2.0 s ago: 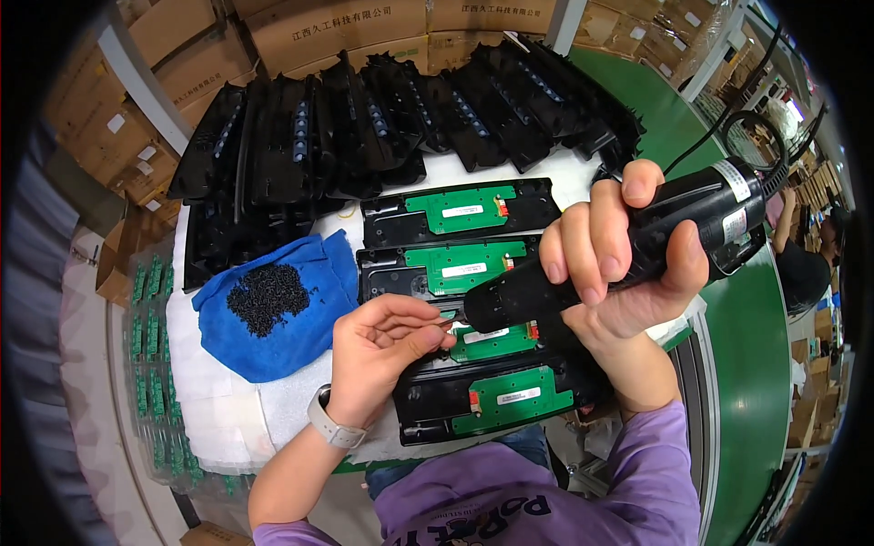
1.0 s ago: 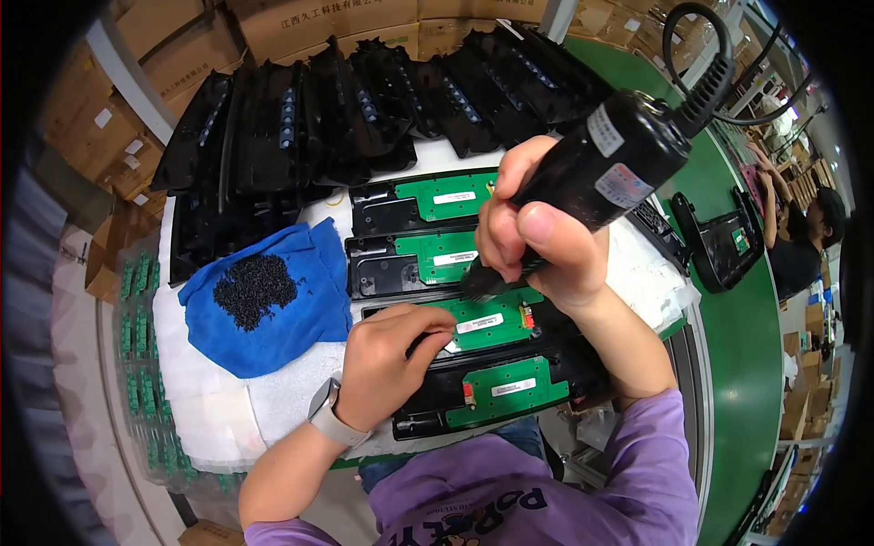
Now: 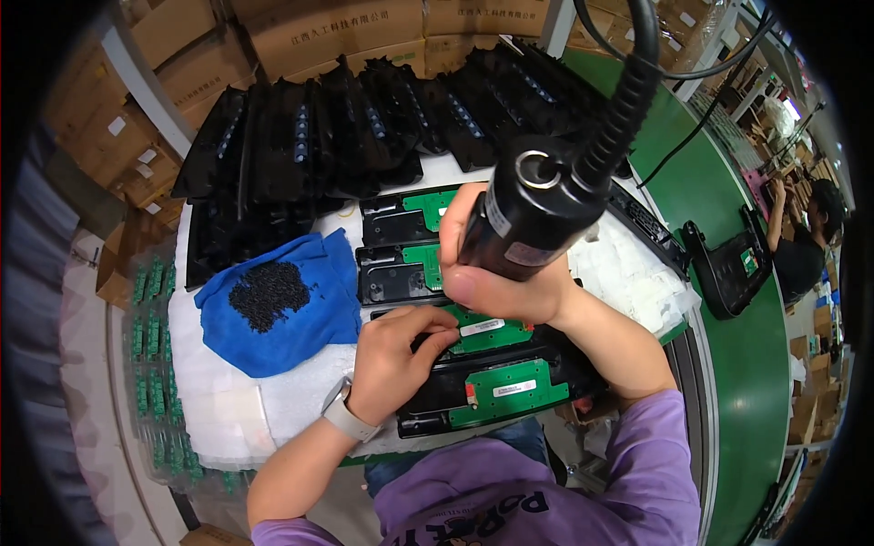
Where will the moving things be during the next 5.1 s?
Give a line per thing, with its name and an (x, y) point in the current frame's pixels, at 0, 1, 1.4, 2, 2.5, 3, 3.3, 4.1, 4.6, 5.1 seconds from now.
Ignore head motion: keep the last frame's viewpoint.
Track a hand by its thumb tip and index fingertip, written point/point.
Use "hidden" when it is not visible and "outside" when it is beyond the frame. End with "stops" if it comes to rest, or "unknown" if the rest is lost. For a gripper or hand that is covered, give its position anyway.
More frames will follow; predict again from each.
black electric screwdriver: (519, 218) (599, 219) (531, 177) (431, 136) (394, 134) (543, 149) (566, 184) (522, 195) (543, 195) (525, 211)
left hand: (451, 334)/(450, 324) (426, 313)/(426, 314) (392, 295)/(385, 285) (275, 296)/(270, 294) (282, 264)/(288, 270) (361, 288)/(378, 291) (398, 311)/(409, 307) (414, 335)/(422, 338) (408, 323)/(412, 318) (423, 331)/(427, 330)
right hand: (444, 280)/(454, 242) (660, 184)/(608, 158) (549, 125)/(495, 126) (376, 147)/(386, 151) (348, 161)/(367, 169) (572, 136)/(483, 117) (657, 165)/(547, 131) (526, 124)/(488, 146) (486, 232)/(476, 206) (450, 286)/(457, 250)

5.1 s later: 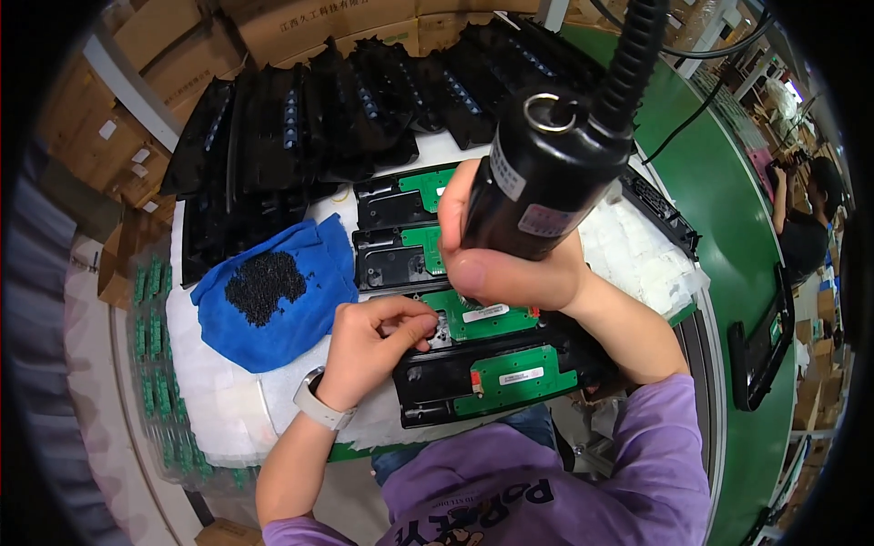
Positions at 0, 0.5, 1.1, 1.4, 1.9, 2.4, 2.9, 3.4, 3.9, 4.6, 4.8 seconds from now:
black electric screwdriver: (530, 191) (621, 196) (611, 206) (614, 211) (609, 154) (611, 159) (642, 220) (645, 221) (632, 224) (599, 155) (569, 157)
left hand: (424, 319)/(429, 316) (427, 317)/(434, 312) (433, 322)/(437, 311) (429, 322)/(430, 308) (420, 316)/(422, 306) (431, 321)/(429, 306) (449, 328)/(453, 317) (442, 323)/(443, 312) (438, 322)/(443, 310) stops
right hand: (449, 276)/(456, 236) (659, 183)/(585, 153) (660, 168)/(602, 144) (659, 164)/(605, 143) (564, 163)/(547, 166) (565, 174)/(545, 172) (666, 233)/(580, 186) (692, 205)/(625, 162) (688, 183)/(640, 151) (544, 173)/(533, 167) (508, 204)/(522, 205)

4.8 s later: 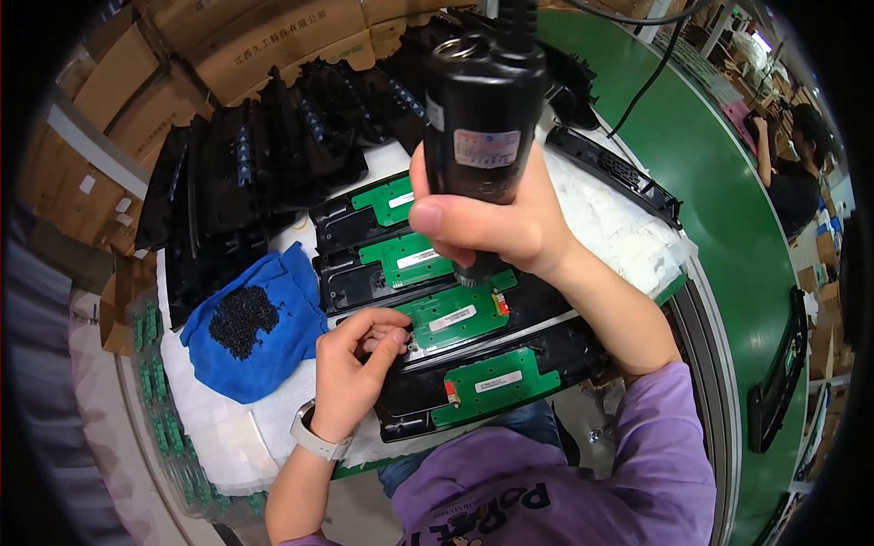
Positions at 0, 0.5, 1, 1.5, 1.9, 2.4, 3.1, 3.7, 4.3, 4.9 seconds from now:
black electric screwdriver: (481, 147) (556, 158) (570, 202) (549, 209) (537, 211) (531, 155) (500, 200) (601, 224) (580, 226) (567, 234)
left hand: (399, 333)/(404, 324) (394, 328)/(398, 318) (402, 341)/(397, 329) (405, 350)/(395, 339) (410, 360)/(398, 326) (250, 338)/(234, 327) (284, 302)/(292, 304) (394, 338)/(405, 324) (401, 341)/(410, 330) (400, 339)/(406, 331)
right hand: (417, 213)/(441, 209) (506, 215)/(461, 173) (638, 172)/(529, 149) (599, 160)/(518, 151) (563, 131)/(495, 140) (460, 219)/(453, 188) (432, 299)/(444, 256) (704, 231)/(600, 169) (654, 226)/(548, 177) (650, 202)/(554, 164)

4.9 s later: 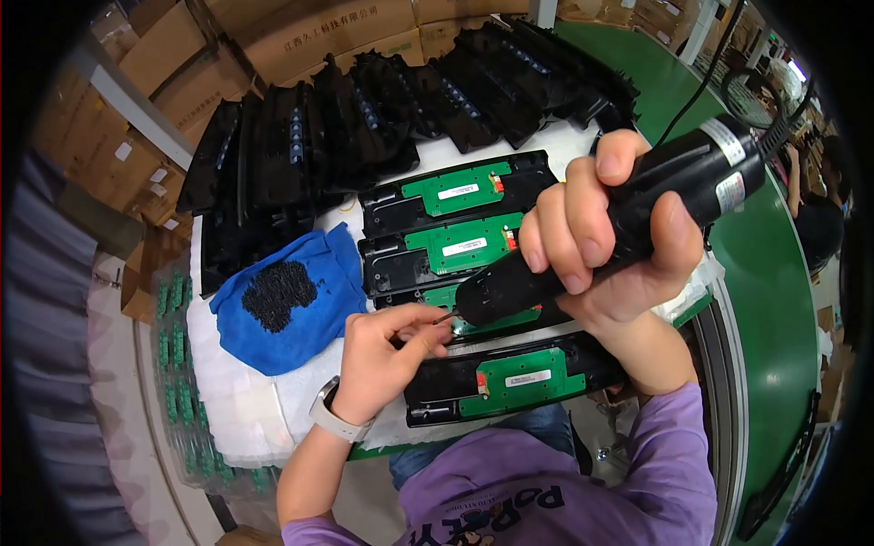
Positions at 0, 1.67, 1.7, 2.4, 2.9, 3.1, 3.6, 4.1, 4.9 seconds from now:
black electric screwdriver: (617, 225) (619, 210) (619, 210) (601, 212) (645, 155) (636, 150) (624, 148) (614, 166) (600, 240)
left hand: (438, 324)/(444, 318) (443, 331)/(447, 321) (444, 332)/(447, 322) (445, 337)/(442, 324) (394, 299)/(406, 293) (407, 301)/(419, 298) (422, 305)/(422, 297) (420, 303)/(424, 297) (465, 341)/(468, 329)
right hand: (689, 203)/(610, 163) (674, 181)/(609, 152) (672, 186)/(606, 155) (662, 172)/(577, 153) (626, 157)/(585, 145) (592, 163)/(574, 146) (576, 162)/(569, 155) (550, 203)/(557, 181) (701, 202)/(627, 168)

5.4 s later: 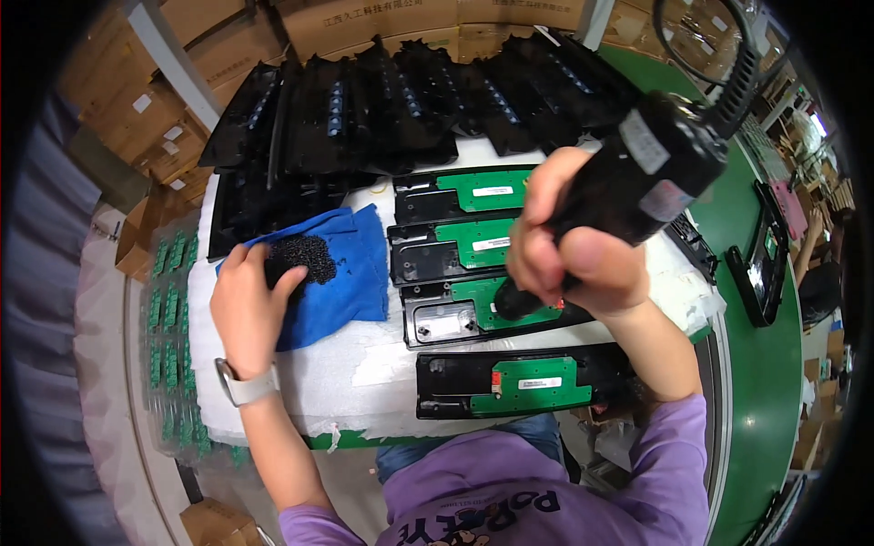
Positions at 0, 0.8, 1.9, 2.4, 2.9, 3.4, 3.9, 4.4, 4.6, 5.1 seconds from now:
black electric screwdriver: (615, 198) (601, 220) (655, 212) (643, 216) (615, 207) (522, 170) (464, 159) (620, 175) (625, 194) (622, 201)
left hand: (296, 272)/(271, 256) (357, 261)/(363, 261) (453, 310)/(462, 297) (464, 328)/(468, 309) (450, 315)/(453, 302) (417, 272)/(429, 273) (423, 278)/(435, 284) (437, 301)/(444, 289) (443, 309)/(443, 297) (466, 326)/(457, 293)
right hand: (575, 242)/(536, 202) (501, 311)/(503, 255) (677, 249)/(591, 192) (703, 217)/(619, 176) (662, 146)/(610, 135) (469, 202)/(463, 177) (404, 244)/(420, 221) (668, 121)/(594, 106) (664, 139)/(601, 126) (646, 134)/(598, 142)

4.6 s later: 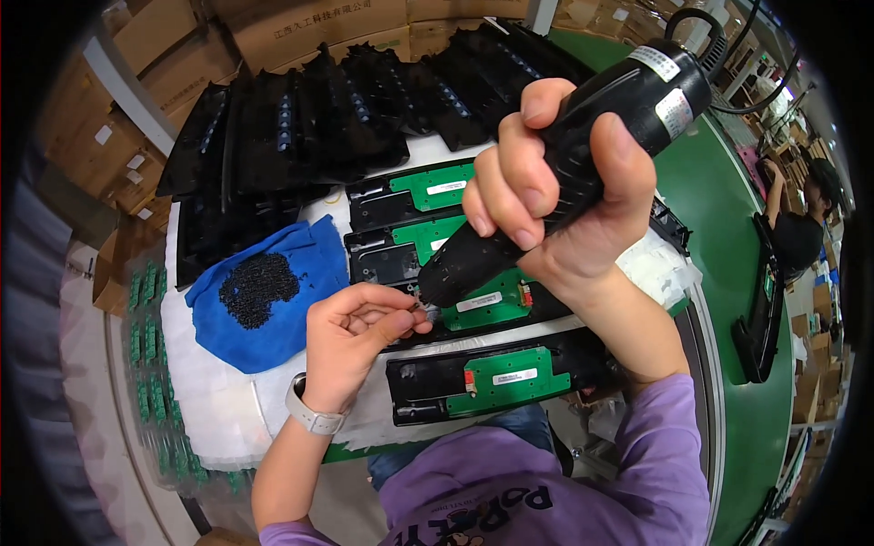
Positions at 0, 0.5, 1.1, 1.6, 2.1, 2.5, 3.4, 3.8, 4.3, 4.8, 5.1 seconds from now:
black electric screwdriver: (571, 177) (571, 185) (644, 192) (643, 219) (733, 191) (633, 191) (626, 200) (626, 200) (626, 200) (626, 200) hidden
black plastic panel with green circuit board: (477, 302) (477, 302) (477, 302) (477, 302) (480, 297) (476, 245) (450, 212) (441, 182) (452, 171) stops
black plastic panel with green circuit board: (498, 377) (498, 377) (498, 377) (498, 377) (498, 377) (498, 377) (498, 377) (498, 377) (505, 371) (478, 270) (469, 248)
black plastic panel with green circuit board: (434, 244) (434, 244) (434, 244) (434, 244) (434, 244) (434, 244) (441, 232) (435, 205) (447, 195) (451, 201) (455, 195)
left hand: (409, 313)/(407, 301) (432, 329)/(420, 296) (435, 340)/(434, 319) (437, 338)/(433, 317) (444, 341)/(439, 303) (430, 243)/(418, 233) (369, 269)/(336, 216) (369, 232)/(349, 181) (489, 417)/(514, 375) (468, 320)/(479, 281) (458, 298)/(469, 255)
right hand: (614, 115)/(543, 108) (596, 112)/(545, 126) (592, 239)/(569, 205) (553, 308)/(553, 255) (746, 191)/(708, 160) (607, 180)/(608, 157) (539, 230)/(548, 165) (515, 198)/(524, 138) (521, 192)/(534, 132) (544, 171)/(554, 126) (508, 83)/(522, 59)

